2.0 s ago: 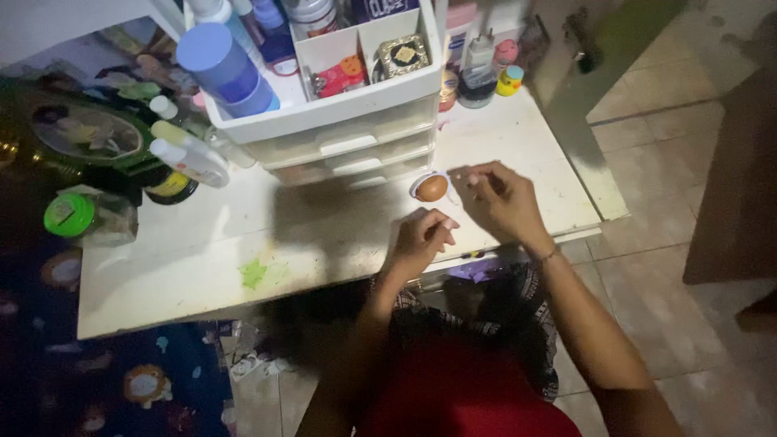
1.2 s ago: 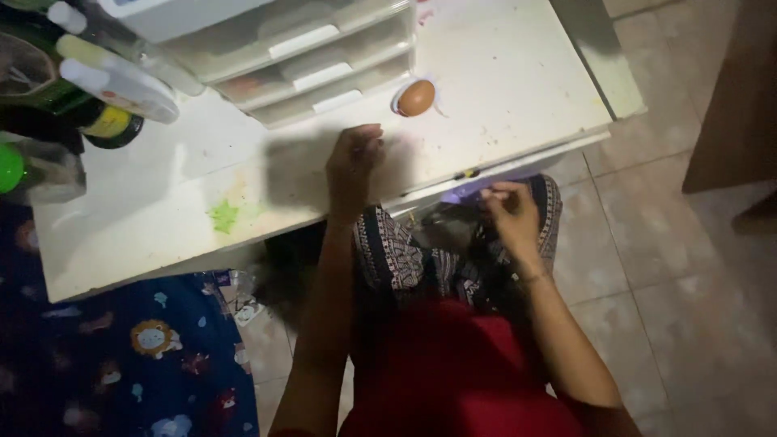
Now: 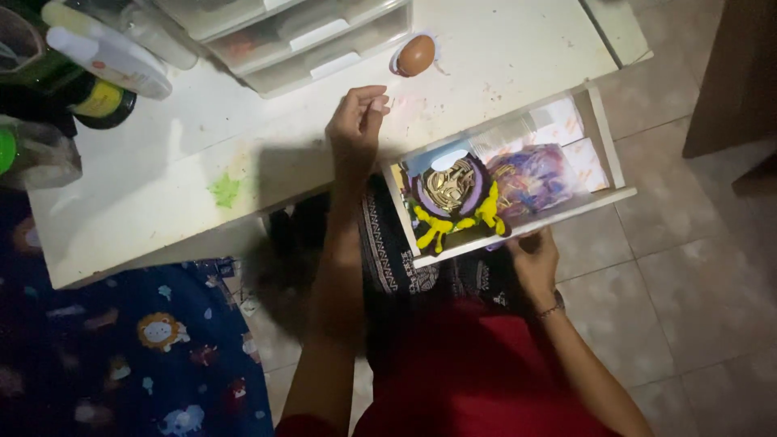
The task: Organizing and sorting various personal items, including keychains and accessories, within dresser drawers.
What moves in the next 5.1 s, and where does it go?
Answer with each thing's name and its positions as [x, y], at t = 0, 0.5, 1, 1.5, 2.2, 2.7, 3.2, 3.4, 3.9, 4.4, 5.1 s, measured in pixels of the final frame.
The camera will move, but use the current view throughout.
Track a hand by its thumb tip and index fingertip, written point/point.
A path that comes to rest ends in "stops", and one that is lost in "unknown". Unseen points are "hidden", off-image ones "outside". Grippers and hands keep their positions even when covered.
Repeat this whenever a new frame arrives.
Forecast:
light blue comb: [471, 144] [471, 144] [471, 144] [495, 160] [386, 198] [316, 178] [273, 194] [251, 206] [243, 198] [233, 202] [244, 184]
brown egg-shaped makeup sponge: [415, 56] [415, 56] [415, 56] [415, 56] [415, 56] [415, 56] [401, 48] [357, 78] hidden hidden [238, 72]
left hand: [378, 100]/[379, 91] [381, 101]/[382, 92] [383, 105]/[384, 96] [380, 107]/[383, 98] [378, 146]/[387, 127] [305, 139]/[310, 117] [247, 174]/[247, 152] [222, 192]/[241, 169] [214, 182]/[231, 169] [208, 186]/[216, 175] [218, 182]/[244, 149]
right hand: [509, 237]/[520, 225] [508, 244]/[517, 236] [490, 169]/[490, 160] [505, 162]/[498, 170] [397, 226]/[398, 207] [383, 173]/[382, 163] [391, 74]/[411, 19] [348, 105]/[361, 41] [216, 92]/[209, 83] [212, 59]/[226, 59] [265, 178]/[235, 148]

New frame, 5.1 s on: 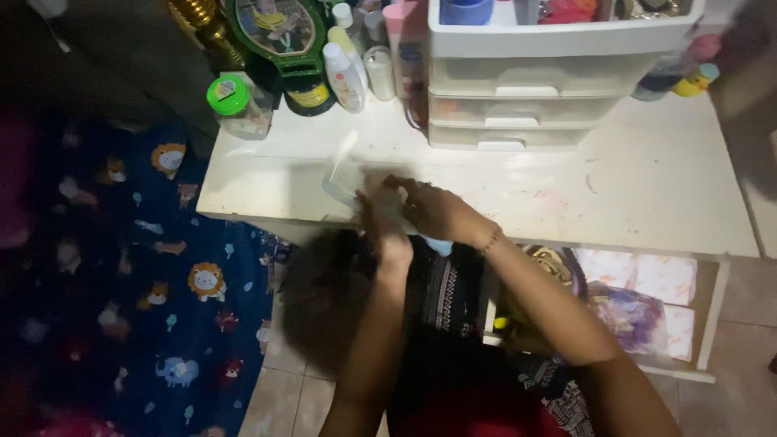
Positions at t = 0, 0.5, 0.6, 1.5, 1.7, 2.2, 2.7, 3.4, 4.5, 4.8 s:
light blue comb: [382, 209] [526, 187] [593, 175] [657, 174] [639, 171] [546, 177] [509, 169] [518, 160] hidden hidden
clear plastic organizer drawer: [501, 140] [501, 140] [506, 147] [508, 183] [509, 181] [509, 181] [509, 181] [507, 168] [511, 145] [511, 145]
left hand: [359, 196]/[388, 179] [478, 178]/[504, 151] [474, 158]/[493, 159] [499, 224]/[502, 220] [504, 232]/[502, 222] [504, 231]/[510, 219] [504, 231]/[510, 217] [507, 191]/[512, 200] [526, 176]/[534, 155] [538, 182]/[541, 163]
right hand: [403, 213]/[390, 178] [555, 228]/[557, 174] [596, 211]/[622, 170] [645, 209]/[686, 180] [631, 200]/[666, 176] [551, 191]/[552, 158] [501, 183]/[505, 147] [676, 195]/[671, 183] [685, 244]/[683, 236] [698, 272]/[704, 266]

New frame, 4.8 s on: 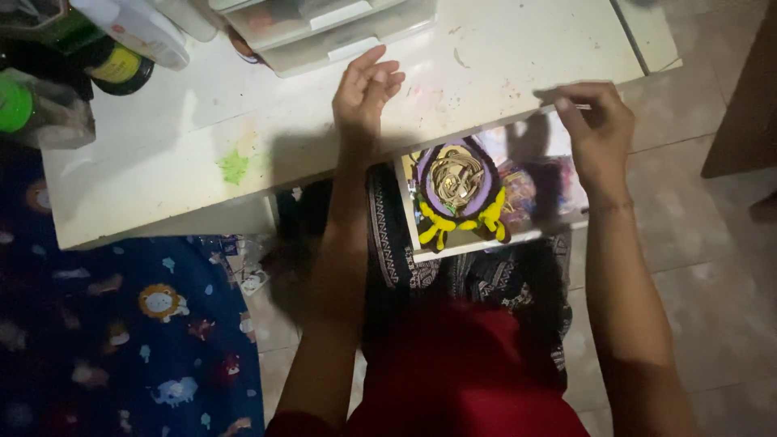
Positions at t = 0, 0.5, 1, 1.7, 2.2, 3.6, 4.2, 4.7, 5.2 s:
black, yellow and purple headbands: [459, 198] [459, 198] [456, 198] [456, 194] [470, 190] [510, 186] [555, 171] [547, 164] [547, 164]
left hand: [380, 71]/[380, 50] [361, 60]/[383, 73] [362, 68]/[383, 73] [363, 65]/[386, 67] [363, 66]/[385, 67] [465, 201]/[482, 187] [467, 182]/[475, 170] [396, 188]/[400, 175] [398, 181]/[403, 174]
right hand: [558, 102]/[562, 93] [475, 224]/[477, 207] [461, 236]/[460, 216] [457, 224]/[456, 211] [467, 233]/[467, 203] [489, 229]/[491, 194] [550, 205]/[546, 176] [474, 205]/[468, 186] [463, 192]/[468, 175]

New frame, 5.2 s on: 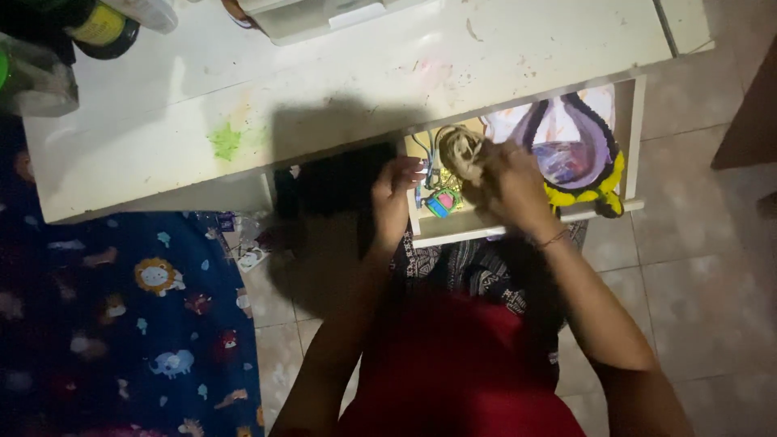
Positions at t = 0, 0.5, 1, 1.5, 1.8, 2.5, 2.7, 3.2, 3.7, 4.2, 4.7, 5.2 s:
coiled beige cord: [464, 152] [482, 142] [481, 141] [481, 142] [481, 142] [473, 144] [471, 144] [475, 139] stops
blue strap keychain with green charm: [435, 193] [435, 193] [435, 193] [435, 193] [435, 193] [435, 193] [435, 193] [425, 192] [438, 181] [486, 170] [557, 158] [608, 161]
left hand: [409, 169]/[414, 162] [412, 180]/[413, 165] [409, 169]/[391, 152] [413, 169]/[401, 161] [411, 168]/[397, 155] [412, 168]/[401, 164] [415, 169]/[404, 168] [410, 168]/[401, 158] [416, 172]/[419, 161] [469, 200]/[460, 184] [476, 173]/[494, 156] [503, 186]/[520, 164]
right hand: [477, 184]/[483, 165] [499, 166]/[491, 151] [495, 181]/[481, 156] [468, 189]/[469, 177] [468, 192]/[473, 179] [482, 146]/[500, 140] [482, 135]/[501, 128] [420, 186]/[439, 187] [457, 174]/[458, 181] [517, 144]/[509, 149] [556, 149]/[554, 127] [575, 162]/[575, 137]

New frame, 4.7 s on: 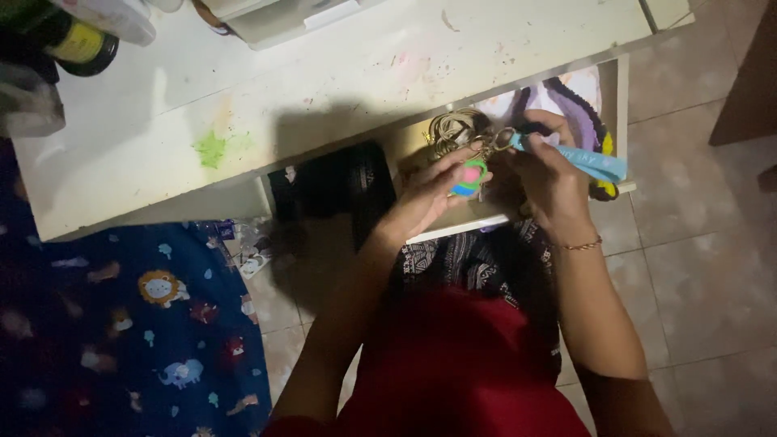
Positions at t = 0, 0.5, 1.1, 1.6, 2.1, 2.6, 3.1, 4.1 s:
blue strap keychain with green charm: [504, 148] [517, 160] [504, 162] [492, 164] [495, 166] [495, 167] [503, 158] [506, 164]
left hand: [457, 167]/[477, 148] [484, 178]/[502, 156] [459, 140]/[501, 136] [484, 146]/[506, 141] [492, 148]/[515, 130] [493, 153]/[511, 134] [492, 159]/[503, 130] [502, 137]/[510, 127]
right hand: [535, 138]/[531, 116] [551, 150]/[550, 125] [572, 160]/[573, 141] [509, 160]/[512, 153] [537, 142]/[521, 146] [527, 149]/[518, 139] [536, 149]/[521, 137] [540, 134]/[529, 135]

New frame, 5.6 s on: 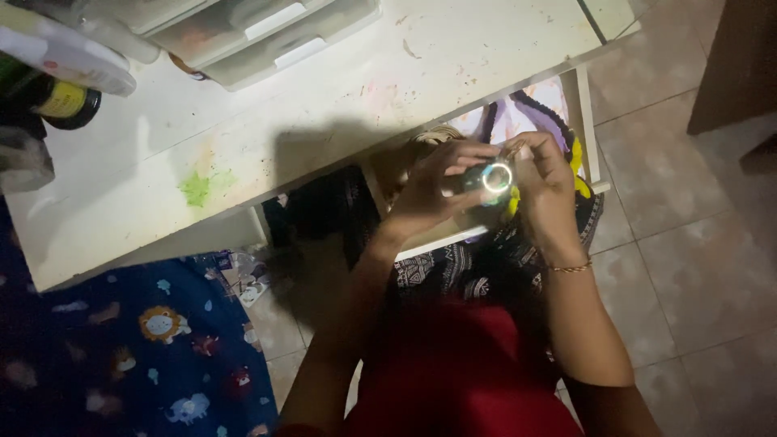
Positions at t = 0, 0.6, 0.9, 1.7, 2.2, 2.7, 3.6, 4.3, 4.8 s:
blue strap keychain with green charm: [495, 177] [496, 181] [500, 185] [504, 192] [497, 194] [490, 189] [481, 152] [485, 158] [480, 165]
left hand: [492, 197]/[489, 154] [483, 181]/[474, 179] [480, 191]/[485, 181] [486, 198]/[482, 195] [484, 209]/[482, 204] [480, 210]/[478, 203] [466, 171]/[461, 162] [464, 175]/[461, 166] [477, 185]/[468, 169]
right hand: [518, 149]/[512, 150] [516, 156]/[509, 154] [519, 156]/[509, 157] [522, 169]/[513, 169] [509, 170]/[499, 171] [501, 172]/[491, 173] [506, 140]/[500, 139] [502, 139]/[499, 136] [501, 135]/[494, 132]

